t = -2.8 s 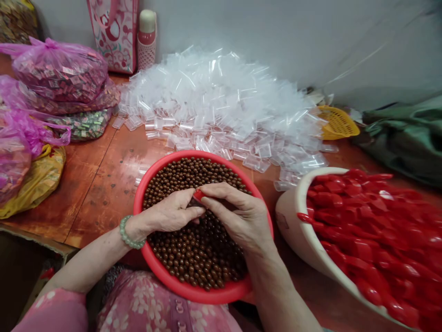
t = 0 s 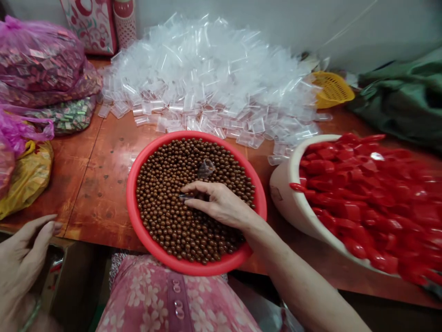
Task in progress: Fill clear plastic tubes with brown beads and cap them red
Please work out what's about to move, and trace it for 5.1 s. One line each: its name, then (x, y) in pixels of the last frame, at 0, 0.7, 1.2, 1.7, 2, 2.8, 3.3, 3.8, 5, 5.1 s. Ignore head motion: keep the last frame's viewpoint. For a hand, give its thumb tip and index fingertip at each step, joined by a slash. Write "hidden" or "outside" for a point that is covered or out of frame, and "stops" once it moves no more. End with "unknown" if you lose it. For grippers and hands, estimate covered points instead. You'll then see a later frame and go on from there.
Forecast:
clear plastic tube: (185, 196) (196, 218) (176, 192) (187, 191) (182, 186) (174, 190) (172, 188) (172, 187) (177, 196) (167, 183)
right hand: (186, 201)/(180, 196) (185, 205)/(190, 209) (189, 190)/(186, 194) (197, 193)/(189, 193) (195, 191)/(188, 190) (185, 194)/(185, 189) (183, 197)/(179, 180) (186, 192)/(181, 177) (248, 194)/(252, 184) (242, 192)/(247, 181)

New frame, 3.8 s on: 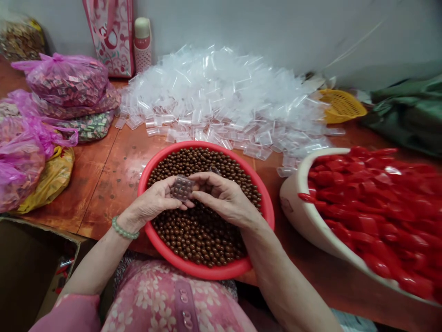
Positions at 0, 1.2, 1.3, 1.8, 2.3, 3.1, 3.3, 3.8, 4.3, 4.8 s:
clear plastic tube: (181, 188) (185, 195) (176, 183) (178, 179) (183, 183) (191, 184) (188, 186) (199, 191) (200, 198) (190, 196)
red plastic cap: hidden hidden hidden hidden hidden hidden hidden hidden (395, 181) (213, 192)
left hand: (187, 208)/(192, 186) (191, 188)/(185, 183) (179, 178)/(179, 175) (168, 163)/(189, 169) (175, 172)/(189, 173) (190, 171)/(191, 176) (190, 171)/(193, 177) (208, 193)/(201, 187) (211, 206)/(210, 197) (207, 204)/(206, 197)
right hand: (194, 192)/(189, 180) (258, 204)/(261, 194) (251, 201)/(256, 191) (236, 190)/(236, 174) (233, 171)/(228, 162) (235, 159)/(227, 149) (253, 190)/(240, 184) (312, 189)/(314, 185) (358, 178)/(364, 170) (224, 191)/(230, 186)

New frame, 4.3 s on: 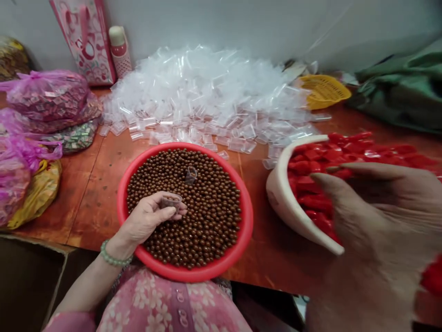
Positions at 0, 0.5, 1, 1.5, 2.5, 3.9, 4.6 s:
clear plastic tube: (170, 203) (160, 202) (166, 204) (164, 206) (167, 207) hidden hidden
red plastic cap: (340, 173) (178, 196) (179, 198) (171, 199) (168, 200) hidden hidden
left hand: (178, 210)/(180, 201) (174, 208)/(176, 201) (175, 209)/(180, 203) (174, 205)/(179, 207) (175, 209)/(179, 210) (110, 232)/(112, 237) (69, 226)/(67, 209)
right hand: (310, 172)/(314, 165) (188, 195)/(194, 190) (185, 198)/(192, 196) (173, 204)/(177, 200) (165, 217)/(161, 189) (139, 246)/(121, 220) (184, 180)/(179, 173)

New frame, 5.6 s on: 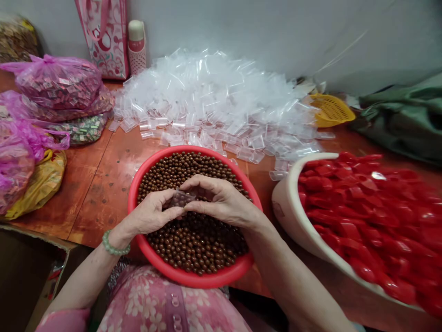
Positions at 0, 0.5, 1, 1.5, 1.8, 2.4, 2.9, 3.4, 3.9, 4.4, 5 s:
clear plastic tube: (182, 198) (179, 200) (179, 195) (179, 195) (175, 192) (185, 193) (193, 205) (184, 200) (172, 195) (164, 190) (173, 195)
red plastic cap: hidden hidden hidden hidden hidden hidden hidden (390, 179) (190, 198) (184, 198) (192, 192)
left hand: (186, 210)/(189, 206) (187, 209)/(182, 207) (187, 213)/(187, 196) (184, 213)/(190, 195) (184, 202)/(188, 193) (188, 188)/(189, 189) (194, 191)/(197, 200) (196, 208)/(196, 200) (192, 206)/(184, 191) (180, 193)/(175, 186) (193, 199)/(188, 198)
right hand: (185, 206)/(181, 193) (187, 205)/(190, 198) (185, 203)/(178, 185) (185, 201)/(177, 183) (183, 196)/(176, 183) (348, 190)/(331, 182) (311, 176)/(316, 172) (354, 171)/(355, 172) (201, 200)/(203, 193) (192, 206)/(186, 197) (192, 199)/(192, 189)

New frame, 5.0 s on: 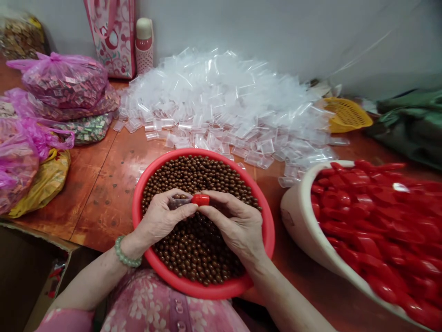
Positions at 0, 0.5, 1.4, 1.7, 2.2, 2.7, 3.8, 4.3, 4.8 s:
clear plastic tube: (180, 201) (183, 210) (183, 209) (181, 210) (175, 209) (178, 212) hidden hidden hidden
red plastic cap: (200, 199) (199, 203) (197, 199) (188, 204) (180, 203) (177, 201) hidden hidden hidden
clear plastic tube: hidden hidden hidden hidden (140, 173) (140, 173) (140, 173) (140, 173) (148, 180)
left hand: (202, 207)/(196, 204) (200, 214)/(196, 219) (209, 224)/(204, 217) (210, 223)/(190, 221) (201, 224)/(190, 219) (203, 224)/(201, 216) (137, 244)/(144, 226) (60, 227)/(56, 217) (146, 184)/(152, 178)
right hand: (200, 206)/(201, 196) (196, 208)/(195, 204) (200, 201)/(199, 194) (194, 206)/(192, 200) (181, 216)/(181, 204) (173, 223)/(173, 193) (141, 262)/(129, 236) (182, 194)/(181, 184) (183, 193)/(186, 183)

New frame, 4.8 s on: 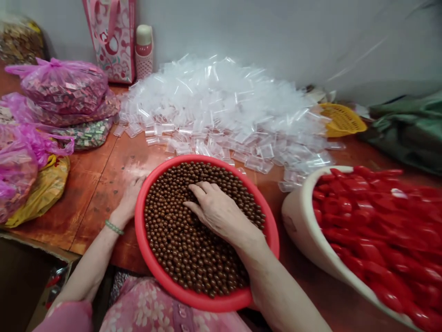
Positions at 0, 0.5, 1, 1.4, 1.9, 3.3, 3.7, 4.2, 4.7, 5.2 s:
clear plastic tube: (145, 195) (152, 202) (189, 230) (181, 235) (177, 221) (196, 213) (194, 209) (188, 207) (189, 206) (192, 206)
clear plastic tube: (151, 188) (161, 196) (200, 209) (214, 201) (208, 212) (209, 212) (206, 214) (203, 216) hidden hidden
left hand: (148, 190)/(154, 184) (159, 206)/(162, 183) (204, 223)/(198, 195) (198, 252)/(197, 222) (177, 224)/(179, 213) (207, 232)/(209, 207) (208, 226)/(210, 207) (200, 216)/(204, 201) (204, 230)/(205, 206) (203, 229)/(211, 210)
right hand: (186, 201)/(189, 190) (186, 207)/(180, 194) (211, 223)/(197, 207) (214, 207)/(207, 197) (214, 218)/(211, 214) (207, 220)/(201, 207) (211, 222)/(206, 213) (206, 224)/(197, 209) (212, 211)/(190, 190) (213, 207)/(189, 191)

